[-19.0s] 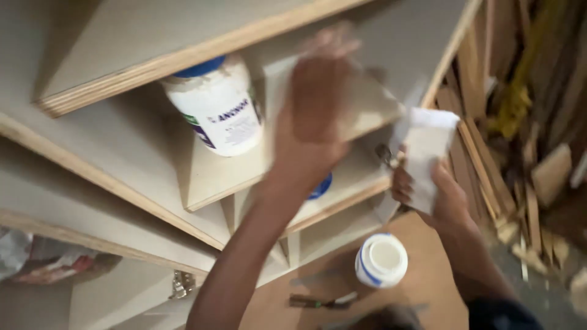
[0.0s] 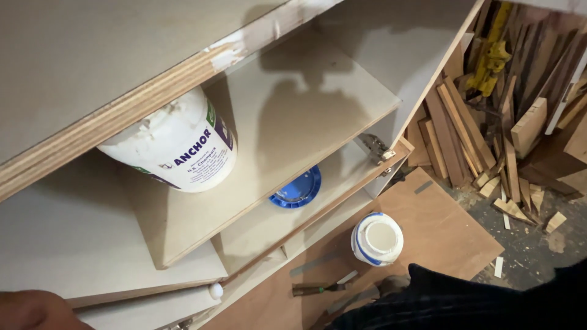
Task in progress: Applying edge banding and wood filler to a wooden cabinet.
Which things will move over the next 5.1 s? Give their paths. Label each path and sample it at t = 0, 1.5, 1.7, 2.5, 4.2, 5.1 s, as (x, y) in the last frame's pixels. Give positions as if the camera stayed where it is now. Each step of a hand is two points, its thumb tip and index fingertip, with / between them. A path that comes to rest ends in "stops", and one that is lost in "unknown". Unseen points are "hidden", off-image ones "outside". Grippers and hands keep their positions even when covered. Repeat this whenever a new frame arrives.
flat metal putty scraper: hidden (334, 108) (300, 113) (257, 113) (320, 81) (295, 109)

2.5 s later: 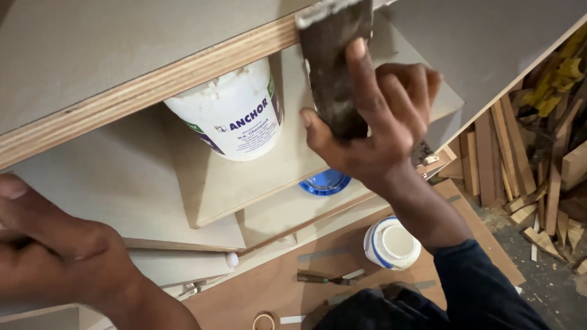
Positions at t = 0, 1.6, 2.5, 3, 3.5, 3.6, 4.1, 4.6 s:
flat metal putty scraper: (338, 66) (397, 50) (373, 69) (329, 87) (318, 67) (343, 42) (345, 61) (319, 90)
right hand: (305, 115)/(357, 50) (370, 85)/(420, 26) (344, 114)/(394, 47) (312, 122)/(345, 66) (303, 106)/(341, 28) (317, 86)/(356, 5) (333, 113)/(365, 48) (307, 132)/(334, 68)

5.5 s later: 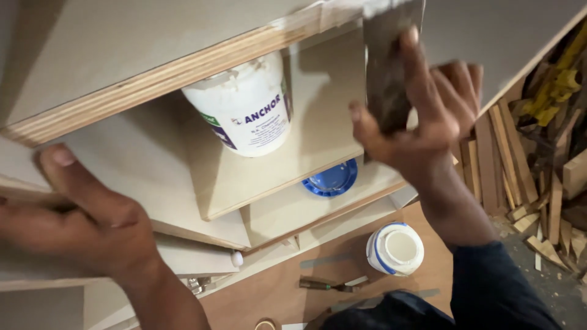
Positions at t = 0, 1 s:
flat metal putty scraper: (392, 66) (506, 24)
left hand: (68, 174)/(31, 173) (37, 191)/(73, 202)
right hand: (361, 108)/(406, 43) (478, 45)/outside

